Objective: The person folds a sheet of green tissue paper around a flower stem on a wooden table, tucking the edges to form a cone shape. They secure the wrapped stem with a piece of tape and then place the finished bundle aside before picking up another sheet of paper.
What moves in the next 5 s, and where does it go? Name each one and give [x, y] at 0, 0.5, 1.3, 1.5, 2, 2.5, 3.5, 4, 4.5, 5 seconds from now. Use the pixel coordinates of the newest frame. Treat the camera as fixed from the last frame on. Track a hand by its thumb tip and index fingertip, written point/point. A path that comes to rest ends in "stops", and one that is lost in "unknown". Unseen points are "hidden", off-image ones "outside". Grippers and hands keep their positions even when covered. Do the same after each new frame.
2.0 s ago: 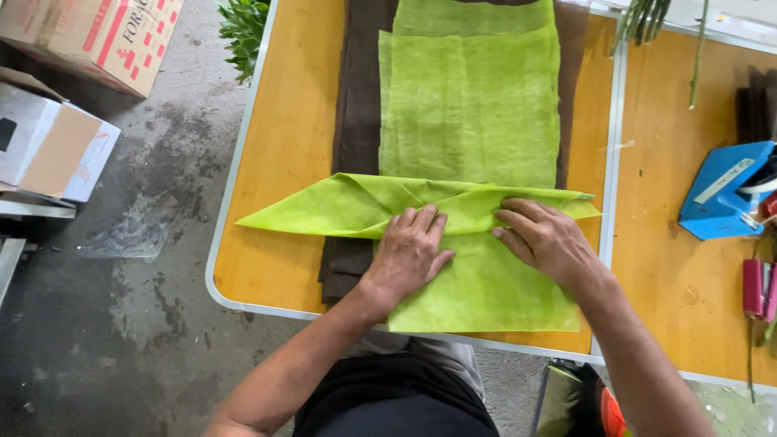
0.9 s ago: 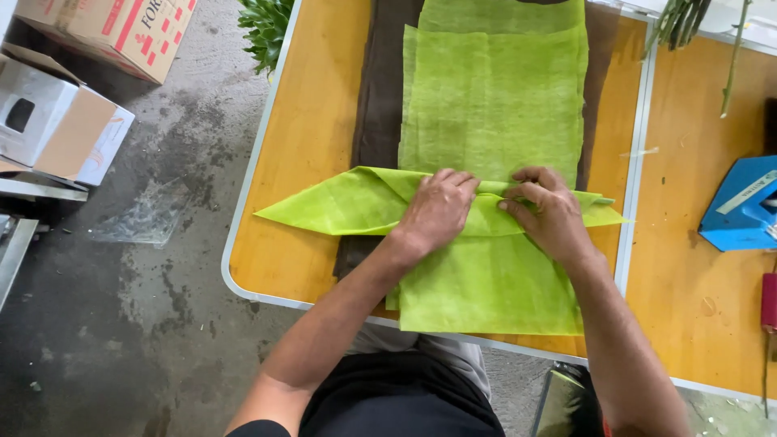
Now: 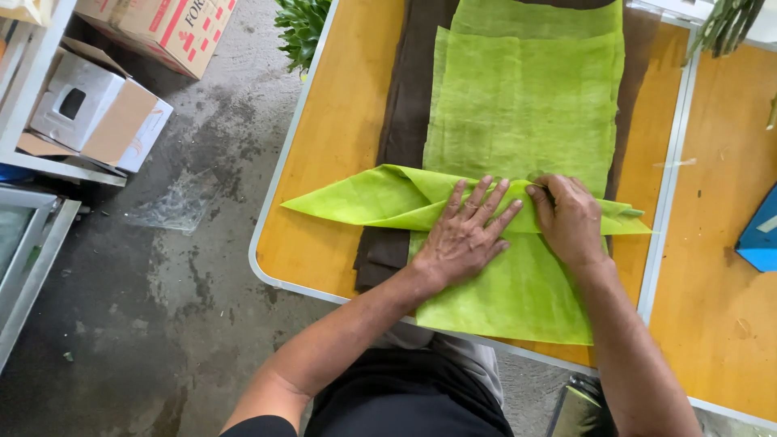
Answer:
folded green tissue sheet around a stem: [447, 202] [449, 202] [455, 207] [453, 207] [454, 206] [457, 208] [450, 210] [452, 207] [459, 213] [452, 212]
left hand: [510, 241]/[519, 200] [511, 249]/[519, 206] [493, 249]/[487, 208] [513, 249]/[494, 216] [527, 264]/[530, 214] [484, 249]/[466, 194] [498, 242]/[514, 215] [500, 229]/[520, 208] [506, 232]/[518, 213] [503, 230]/[516, 206]
right hand: [530, 189]/[537, 187] [531, 187]/[538, 186] [533, 195]/[536, 195] [527, 197]/[533, 195] [529, 197]/[538, 195] [536, 203]/[538, 204] [547, 204]/[548, 202] [540, 217]/[558, 185] [507, 247]/[505, 222] [591, 246]/[602, 222]

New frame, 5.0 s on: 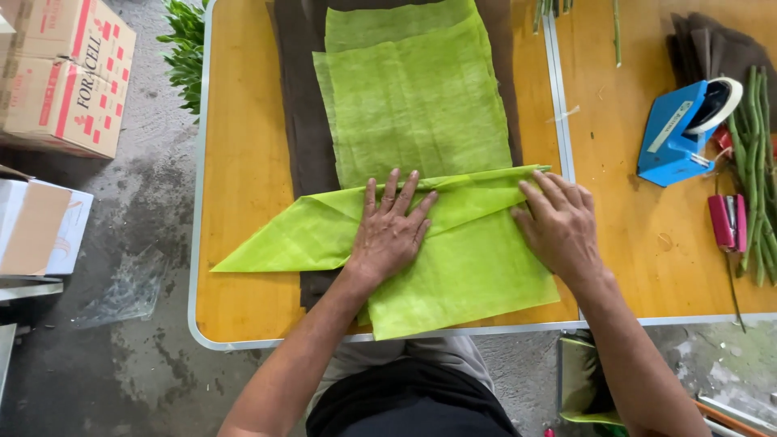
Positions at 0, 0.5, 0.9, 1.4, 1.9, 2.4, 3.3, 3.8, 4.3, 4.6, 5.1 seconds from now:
right hand: [512, 211]/[514, 187] [470, 221]/[462, 210] [472, 199]/[476, 196] [485, 194]/[482, 193] [525, 183]/[525, 176] [503, 209]/[489, 201] [500, 197]/[492, 190] [497, 190]/[492, 186] [488, 193]/[482, 190] [482, 194]/[475, 190] [480, 198]/[473, 197]

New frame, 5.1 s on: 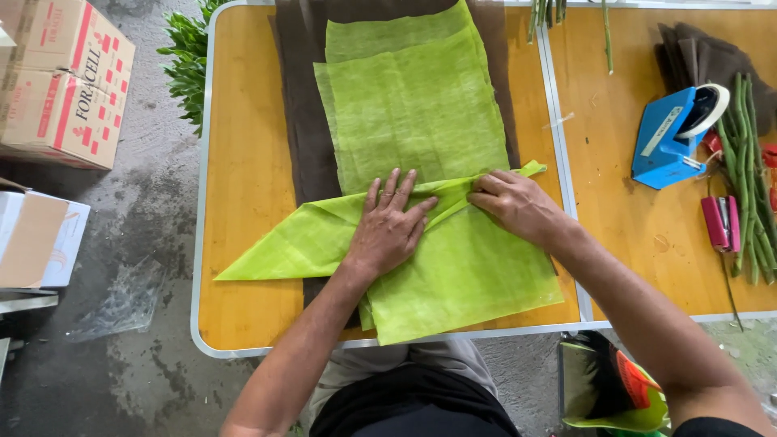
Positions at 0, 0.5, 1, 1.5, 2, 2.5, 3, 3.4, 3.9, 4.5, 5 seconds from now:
left hand: [426, 220]/[436, 201] [439, 231]/[436, 214] [427, 221]/[428, 219] [418, 234]/[423, 229] [441, 216]/[440, 214] [443, 201]/[443, 204] [450, 200]/[445, 203] [451, 196]/[447, 176] [451, 198]/[455, 181] [452, 198]/[454, 184] [456, 201]/[451, 193]
right hand: [479, 201]/[472, 199] [469, 199]/[470, 197] [470, 194]/[467, 193] [467, 187]/[465, 184] [470, 184]/[470, 187] [471, 193]/[472, 192] [474, 190]/[474, 189] [486, 182]/[483, 180] [479, 188]/[478, 188] [472, 181]/[472, 180] [475, 187]/[468, 185]

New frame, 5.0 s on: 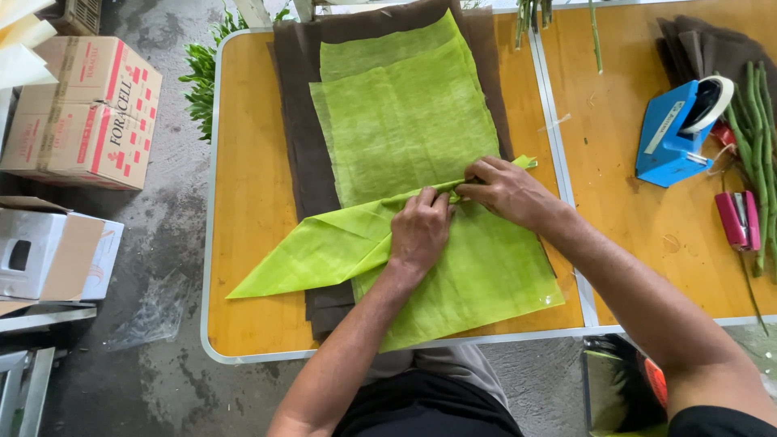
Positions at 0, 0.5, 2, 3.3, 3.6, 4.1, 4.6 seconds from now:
folded green tissue sheet around a stem: [379, 228] [381, 226] [372, 223] [377, 141] [379, 139] [334, 145] [297, 148]
left hand: [450, 209]/[445, 201] [451, 199]/[444, 204] [443, 197]/[449, 193] [436, 255]/[452, 246] [436, 251]/[450, 245] [406, 222]/[418, 217] [399, 215]/[409, 204]
right hand: [468, 194]/[463, 193] [460, 191]/[463, 186] [470, 191]/[471, 185] [438, 261]/[441, 250] [437, 259]/[442, 250] [414, 263]/[424, 236] [420, 244]/[422, 234]

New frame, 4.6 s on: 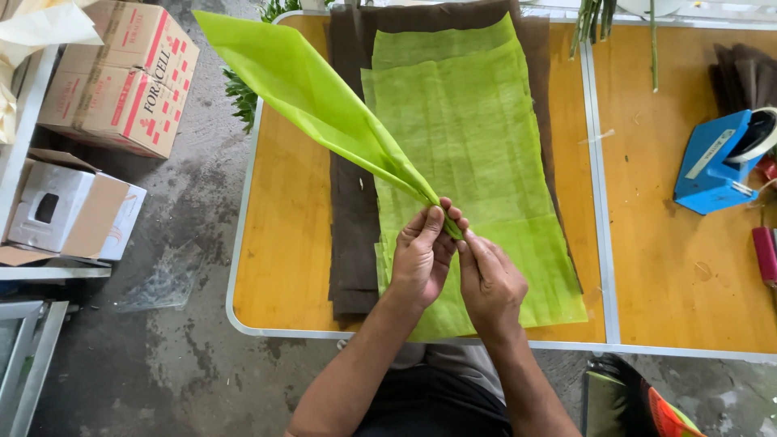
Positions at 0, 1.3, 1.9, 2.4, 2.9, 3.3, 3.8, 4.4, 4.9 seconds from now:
folded green tissue sheet around a stem: [350, 131] [329, 156] [298, 144] [339, 146] [322, 146] [344, 153] [440, 171] [533, 187] [561, 169]
left hand: [439, 209]/[449, 200] [433, 213]/[442, 207] [429, 204]/[436, 192] [444, 204]/[453, 194] [458, 210]/[465, 200] [469, 217]/[477, 205] [535, 240]/[551, 197] [637, 256]/[633, 248] [667, 216]/[666, 217]
right hand: [460, 240]/[464, 230] [480, 250]/[485, 240] [467, 233]/[473, 229] [487, 227]/[485, 223] [476, 227]/[481, 204] [481, 223]/[481, 216] [556, 230]/[557, 224] [656, 262]/[650, 256] [773, 199]/[765, 195]

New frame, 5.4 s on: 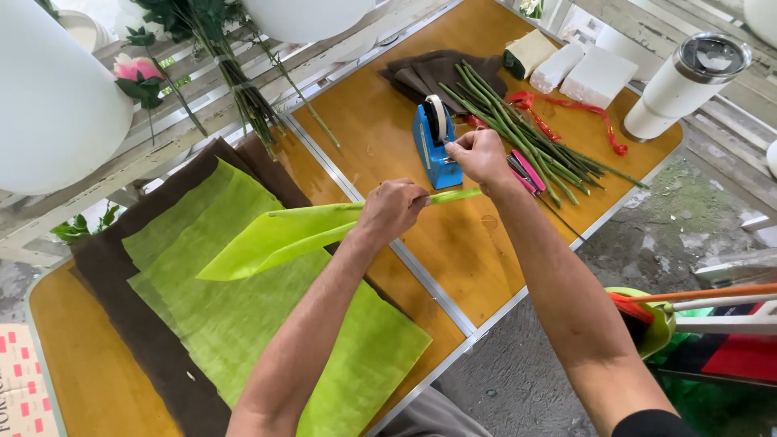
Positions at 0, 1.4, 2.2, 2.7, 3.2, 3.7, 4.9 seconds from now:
folded green tissue sheet around a stem: [334, 223] [355, 197] [366, 211] [364, 211] [362, 214] [360, 221] [215, 326]
piece of clear tape: [449, 158] [456, 176] [457, 180] [458, 180] [457, 182] [458, 193] hidden
left hand: [425, 198]/[430, 200] [448, 182]/[448, 175] [455, 189]/[448, 158] [460, 189]/[458, 157] [461, 190]/[459, 172] [461, 196]/[457, 187] [325, 272]/[317, 276]
right hand: [446, 143]/[449, 148] [445, 174]/[465, 181] [452, 177]/[454, 157] [455, 179]/[451, 163] [457, 179]/[451, 173] [452, 196]/[451, 197] [358, 260]/[345, 257]

